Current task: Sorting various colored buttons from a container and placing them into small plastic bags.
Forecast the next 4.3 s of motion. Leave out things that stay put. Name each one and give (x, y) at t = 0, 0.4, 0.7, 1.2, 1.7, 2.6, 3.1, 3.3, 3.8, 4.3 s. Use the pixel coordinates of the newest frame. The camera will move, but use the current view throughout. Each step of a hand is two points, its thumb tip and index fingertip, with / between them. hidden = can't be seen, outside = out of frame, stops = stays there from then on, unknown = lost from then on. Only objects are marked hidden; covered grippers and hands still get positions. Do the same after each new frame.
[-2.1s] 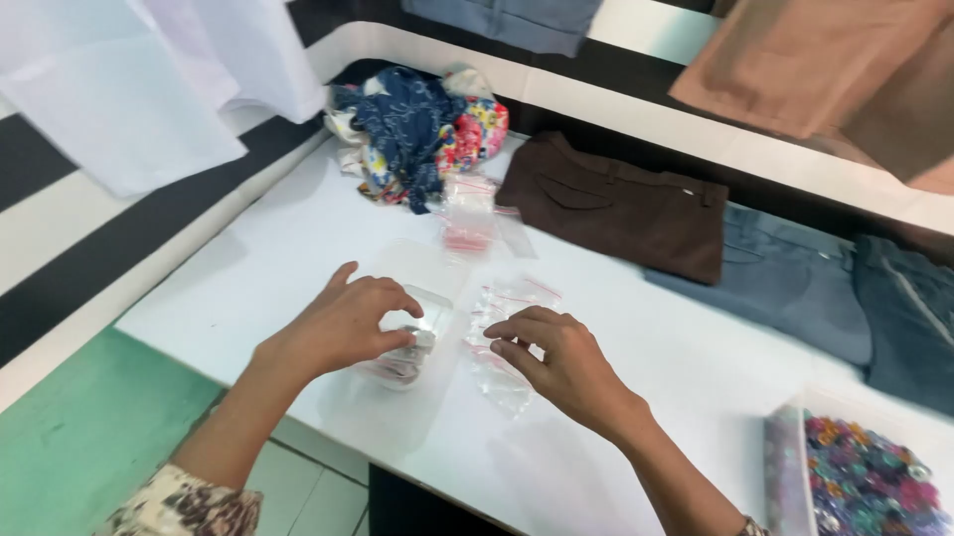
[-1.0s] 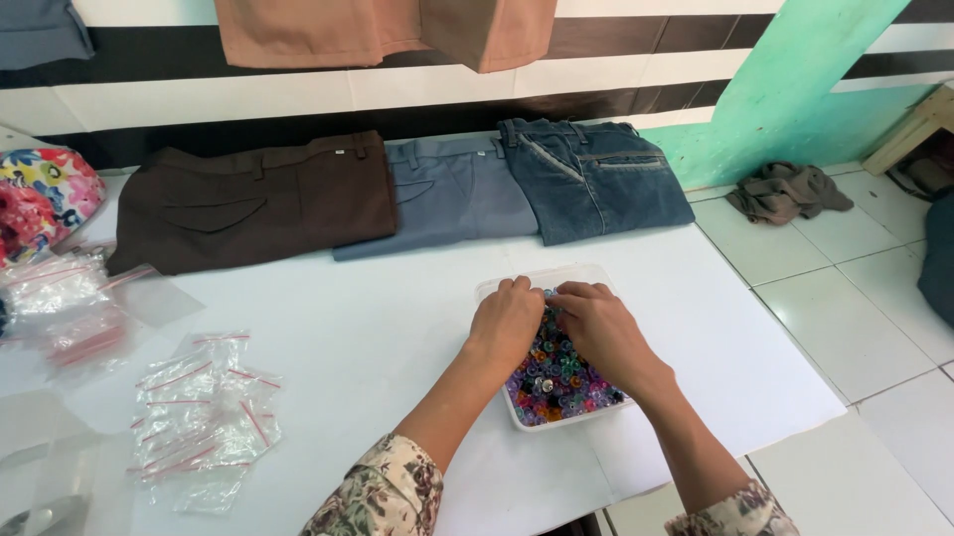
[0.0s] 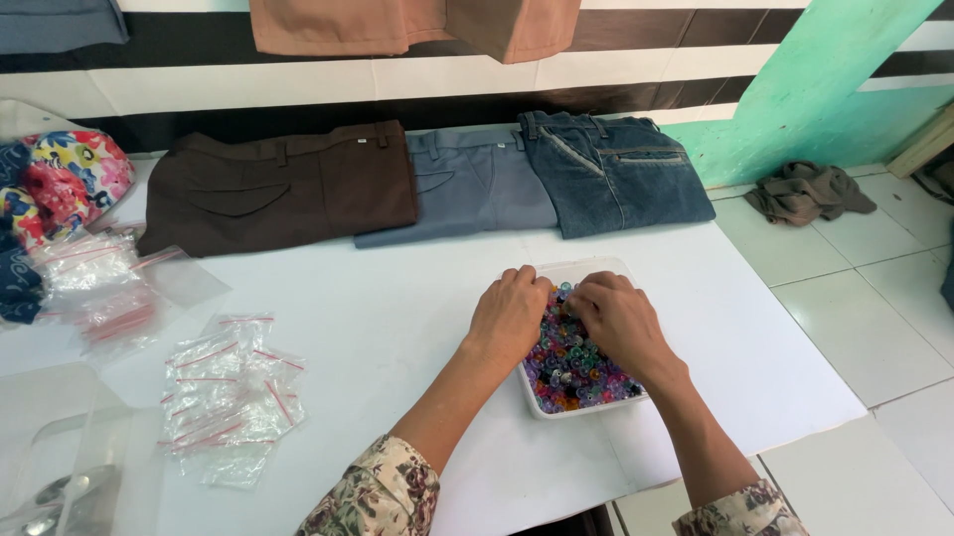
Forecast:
dark metal button: hidden hidden hidden (433, 357) (398, 382) (398, 369) stops
dark metal button: hidden (590, 284) (590, 283) (476, 344) (419, 375) stops
left hand: (533, 307)/(538, 304) (572, 344)/(564, 332) (575, 340)/(571, 326) (428, 364)/(437, 353) (393, 383)/(409, 375) (514, 314)/(528, 302) (551, 312)/(559, 320) (549, 310)/(555, 312) (551, 312)/(557, 315) (501, 328)/(493, 315)
right hand: (574, 301)/(572, 303) (596, 280)/(591, 281) (599, 279)/(593, 278) (490, 341)/(479, 342) (426, 371)/(422, 370) (567, 343)/(541, 324) (598, 334)/(584, 332) (599, 345)/(591, 335) (598, 339)/(589, 330) (584, 319)/(586, 308)

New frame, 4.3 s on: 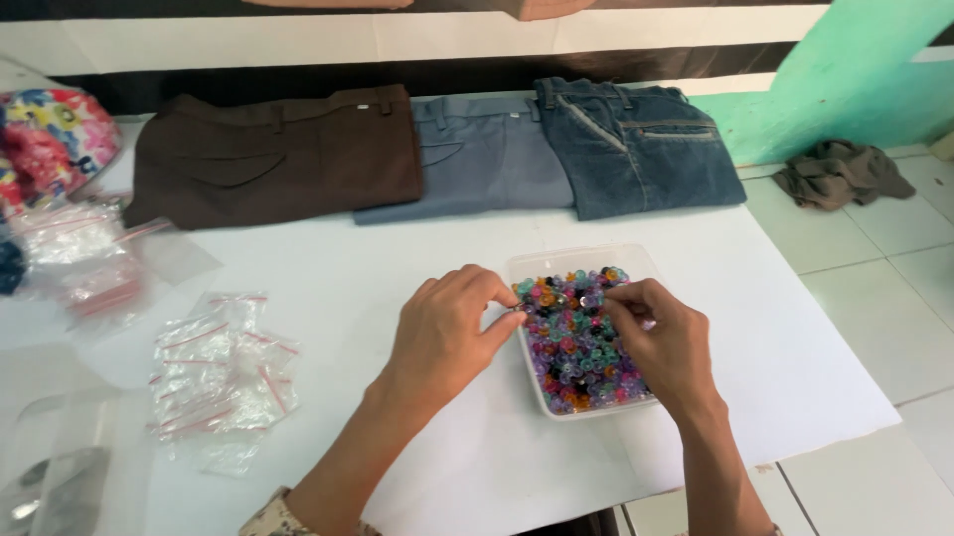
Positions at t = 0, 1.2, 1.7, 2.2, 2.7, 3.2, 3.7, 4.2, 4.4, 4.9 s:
dark metal button: (519, 307) (407, 386) stops
dark metal button: (601, 302) (422, 381) stops
dark metal button: hidden hidden hidden hidden hidden hidden hidden (542, 334) (440, 398) (409, 410)
dark metal button: hidden hidden hidden hidden hidden hidden hidden (581, 322) (487, 389) (423, 408)
left hand: (513, 317)/(505, 304) (408, 400)/(399, 390) (497, 346)/(496, 350) (583, 326)/(579, 323) (592, 326)/(591, 321) (592, 327)/(584, 322) (591, 320)/(582, 321) (544, 340)/(529, 341) (435, 402)/(429, 402) (404, 414)/(397, 415)
right hand: (604, 309)/(607, 298) (431, 394)/(421, 374) (558, 352)/(544, 333) (638, 323)/(633, 320) (610, 333)/(607, 324) (604, 321)/(594, 316) (624, 315)/(609, 306) (596, 335)/(581, 318) (499, 401)/(486, 384) (435, 410)/(422, 400)

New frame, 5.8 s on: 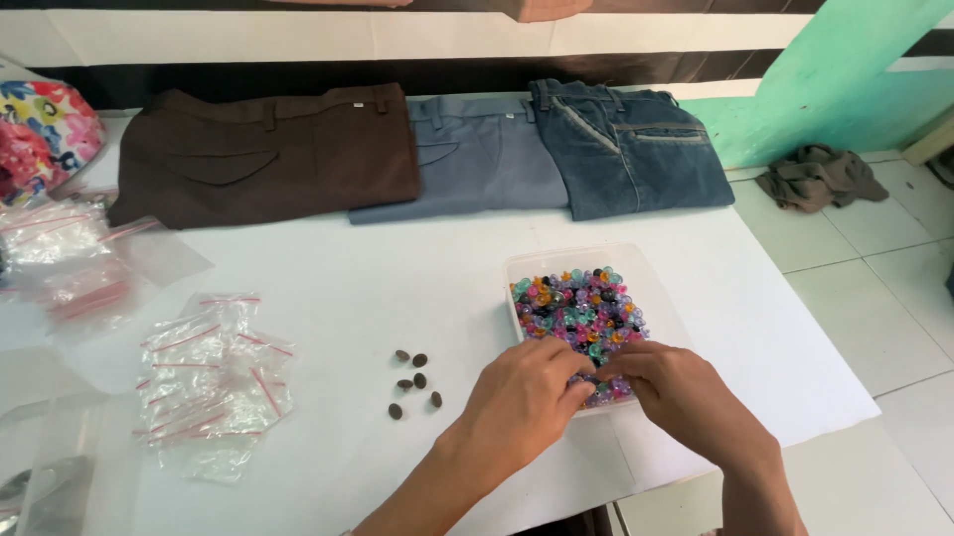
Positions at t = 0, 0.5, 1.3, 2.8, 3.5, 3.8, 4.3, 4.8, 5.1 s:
dark metal button: hidden hidden hidden (563, 340) (556, 348) (556, 346) (554, 348) (557, 349) (509, 387)
dark metal button: hidden hidden hidden hidden hidden hidden (598, 322) (598, 322) (566, 334)
left hand: (589, 388)/(587, 370) (546, 356)/(579, 313) (537, 352)/(572, 313) (554, 346)/(552, 349) (559, 356)/(568, 329) (557, 358)/(566, 331) (556, 358)/(566, 333) (557, 362)/(568, 338) (511, 398)/(519, 373)
right hand: (630, 371)/(598, 379) (635, 325)/(593, 299) (621, 311)/(593, 309) (596, 312)/(595, 299) (601, 331)/(592, 315) (606, 321)/(602, 311) (602, 324)/(601, 317) (605, 329)/(602, 319) (574, 354)/(565, 329)

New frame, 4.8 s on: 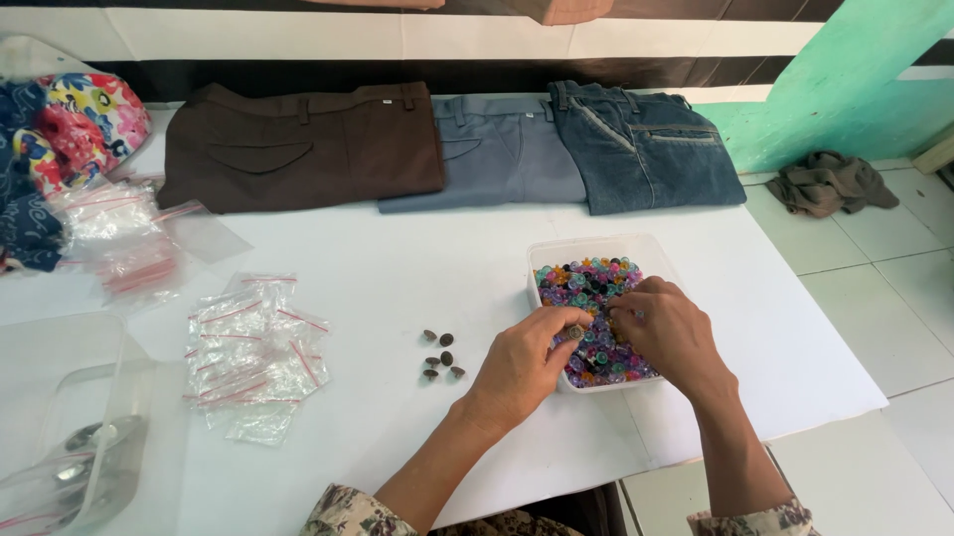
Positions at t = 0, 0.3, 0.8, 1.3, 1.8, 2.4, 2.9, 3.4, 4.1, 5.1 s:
dark metal button: (574, 331) (532, 360) (433, 407) stops
dark metal button: (611, 311) (581, 316) (455, 396) (454, 396) (460, 387) stops
dark metal button: hidden hidden hidden hidden hidden hidden hidden hidden (569, 308) (432, 317)
dark metal button: hidden hidden hidden hidden hidden hidden hidden hidden (590, 312) (444, 323)
left hand: (574, 342)/(585, 320) (533, 370)/(541, 346) (429, 414)/(430, 389) (434, 413)/(432, 380) (425, 407)/(435, 386) (581, 344)/(587, 353) (584, 332)/(581, 332) (585, 337)/(578, 331) (565, 313)/(567, 302) (430, 325)/(430, 319)
right hand: (619, 315)/(616, 306) (591, 332)/(583, 309) (463, 402)/(459, 388) (463, 402)/(458, 385) (476, 422)/(461, 407) (597, 356)/(600, 361) (595, 336)/(590, 336) (593, 370)/(587, 356) (601, 320)/(597, 307) (451, 321)/(449, 315)

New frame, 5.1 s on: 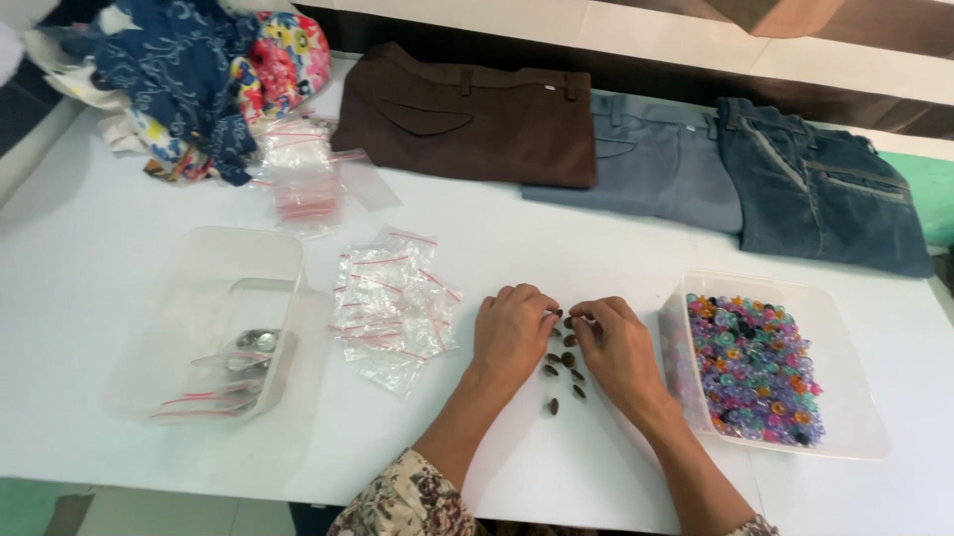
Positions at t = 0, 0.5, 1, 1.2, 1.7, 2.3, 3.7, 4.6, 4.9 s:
small clear zip bag with red seal: hidden hidden hidden (377, 312) (450, 297) (538, 283) (533, 300) stops
left hand: (551, 320)/(551, 314) (388, 308)/(383, 279) (349, 326)/(349, 301) (344, 322)/(345, 301) (449, 286)/(458, 288) (534, 282)/(532, 279) (557, 333)/(551, 274) (553, 326)/(543, 277) (554, 329)/(543, 280)
right hand: (577, 322)/(574, 315) (462, 297)/(457, 288) (405, 303)/(405, 313) (402, 297)/(399, 297) (504, 316)/(494, 311) (594, 270)/(585, 258) (561, 314)/(548, 312) (562, 317)/(560, 302) (566, 308)/(559, 300)

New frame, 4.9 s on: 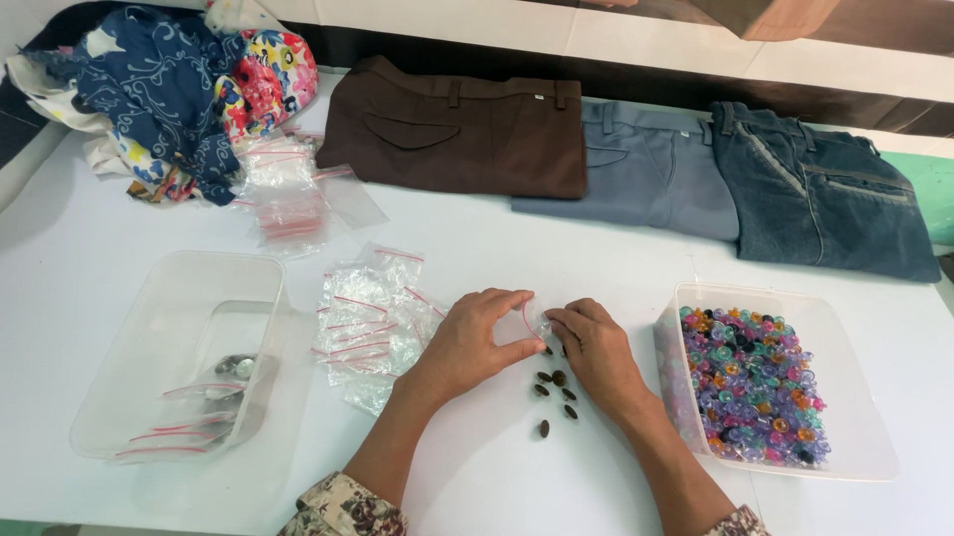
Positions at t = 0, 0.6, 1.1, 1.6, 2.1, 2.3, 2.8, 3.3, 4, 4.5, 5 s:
small clear zip bag with red seal: (519, 323) (519, 325) (520, 325) (498, 289) (513, 312) (521, 322) (522, 326) (498, 300) (510, 309) (527, 330) (532, 335)
dark metal button: (549, 350) (549, 350) (549, 350) (552, 343) (560, 314) (561, 312) hidden hidden hidden hidden hidden
dark metal button: (559, 378) (559, 378) (559, 378) (559, 378) (559, 378) (559, 378) (559, 378) (559, 378) (559, 370) (568, 324) hidden
left hand: (540, 348)/(529, 296) (541, 349)/(530, 297) (545, 352)/(535, 299) (519, 315)/(501, 258) (538, 340)/(528, 283) (543, 347)/(536, 291) (548, 350)/(542, 295) (523, 320)/(509, 265) (530, 330)/(523, 281) (548, 353)/(543, 299) (554, 360)/(551, 306)
right hand: (556, 323)/(549, 314) (557, 322)/(543, 309) (566, 314)/(550, 301) (551, 353)/(546, 337) (567, 321)/(559, 310) (571, 316)/(560, 301) (561, 323)/(551, 307) (551, 363)/(543, 348) (550, 373)/(535, 381) (575, 326)/(566, 320) (567, 329)/(557, 318)

